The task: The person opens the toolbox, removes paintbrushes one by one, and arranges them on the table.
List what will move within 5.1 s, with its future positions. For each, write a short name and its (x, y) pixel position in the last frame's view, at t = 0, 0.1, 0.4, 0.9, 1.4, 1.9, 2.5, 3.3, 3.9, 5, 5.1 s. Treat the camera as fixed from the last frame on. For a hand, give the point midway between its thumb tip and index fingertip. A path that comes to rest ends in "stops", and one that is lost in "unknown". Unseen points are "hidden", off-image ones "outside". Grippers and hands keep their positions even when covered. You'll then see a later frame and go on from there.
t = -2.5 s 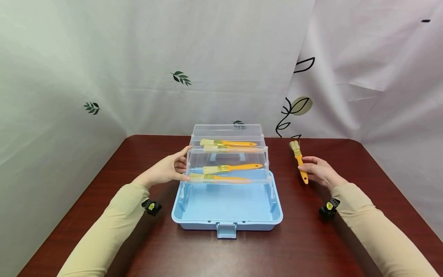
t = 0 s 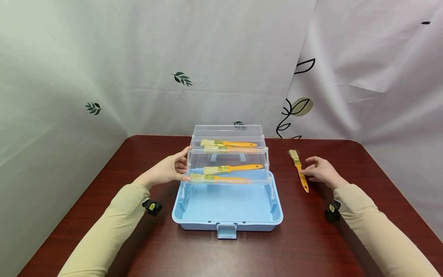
right hand: (302, 168) (301, 167) (295, 166) (283, 165) (272, 159) (260, 136) (242, 132) (233, 140) stops

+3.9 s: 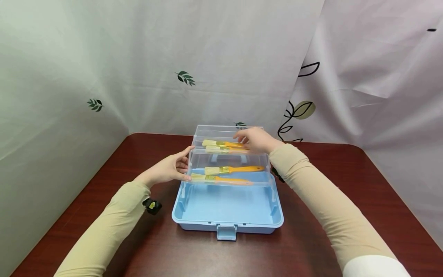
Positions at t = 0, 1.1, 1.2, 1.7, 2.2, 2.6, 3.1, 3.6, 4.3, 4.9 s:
orange-handled paintbrush: (229, 144) (230, 143) (230, 143) (230, 143) (229, 143) (228, 142) (229, 133) (234, 122) (243, 124) (246, 122)
right hand: (235, 142) (236, 143) (235, 144) (236, 144) (236, 145) (234, 143) (235, 138) (236, 129) (242, 129) (245, 127)

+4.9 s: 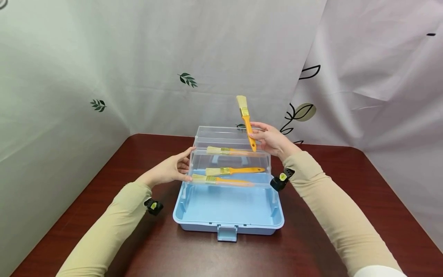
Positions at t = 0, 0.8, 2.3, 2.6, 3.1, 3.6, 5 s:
orange-handled paintbrush: (247, 123) (262, 136) (311, 163) (317, 165) (318, 170) (316, 173) (311, 175)
right hand: (247, 128) (262, 141) (312, 166) (315, 168) (319, 174) (318, 178) (313, 181)

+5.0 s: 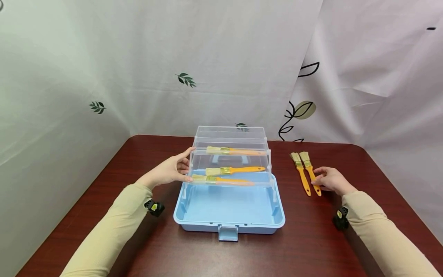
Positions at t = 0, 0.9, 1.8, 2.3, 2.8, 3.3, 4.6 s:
right hand: (313, 180) (315, 177) (300, 175) (287, 170) (277, 151) (262, 134) (241, 145)

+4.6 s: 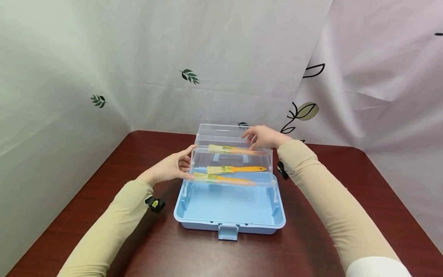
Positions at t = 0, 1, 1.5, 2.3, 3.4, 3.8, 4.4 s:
orange-handled paintbrush: (237, 150) (237, 150) (237, 149) (238, 147) (237, 146) (235, 142) (235, 138)

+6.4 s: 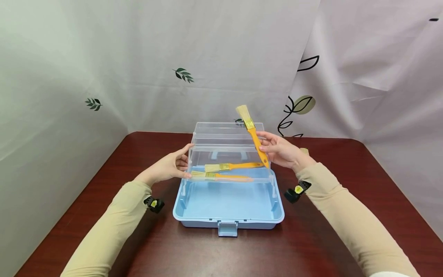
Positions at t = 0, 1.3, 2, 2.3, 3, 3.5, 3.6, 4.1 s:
orange-handled paintbrush: (254, 135) (291, 164) (310, 164) (317, 164) (324, 165) (324, 166) stops
right hand: (253, 140) (293, 167) unknown

